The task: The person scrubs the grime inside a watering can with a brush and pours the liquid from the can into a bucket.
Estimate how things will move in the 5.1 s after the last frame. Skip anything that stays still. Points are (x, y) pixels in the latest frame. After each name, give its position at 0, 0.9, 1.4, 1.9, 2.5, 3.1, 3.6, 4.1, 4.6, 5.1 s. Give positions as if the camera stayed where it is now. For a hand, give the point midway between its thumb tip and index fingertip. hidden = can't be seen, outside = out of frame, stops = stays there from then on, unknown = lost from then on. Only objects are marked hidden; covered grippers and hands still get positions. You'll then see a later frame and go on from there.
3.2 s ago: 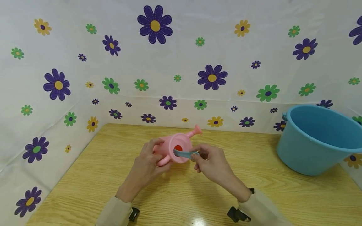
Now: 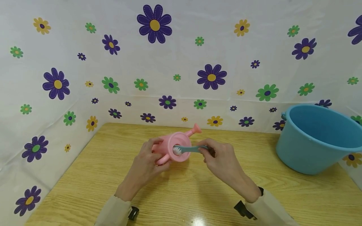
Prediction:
blue scrub brush: (191, 149) (193, 150) (195, 150) (195, 150) (196, 151) (197, 150) (200, 148) (197, 155) (196, 159) (200, 158)
right hand: (192, 147) (196, 148) (198, 148) (199, 148) (200, 148) (202, 149) (206, 148) (206, 159) (204, 166) (207, 165)

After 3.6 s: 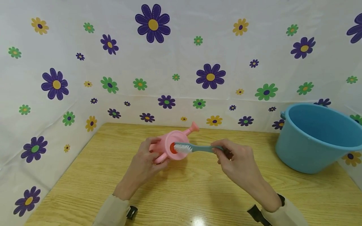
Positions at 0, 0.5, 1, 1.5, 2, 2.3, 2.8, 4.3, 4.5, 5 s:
blue scrub brush: (199, 148) (196, 155) (195, 159) (199, 158) (212, 154) (220, 153) (226, 156) (222, 168) stops
right hand: (205, 147) (205, 159) (203, 165) (206, 165) (218, 163) (224, 161) (229, 163) (224, 177) (223, 177) (231, 163)

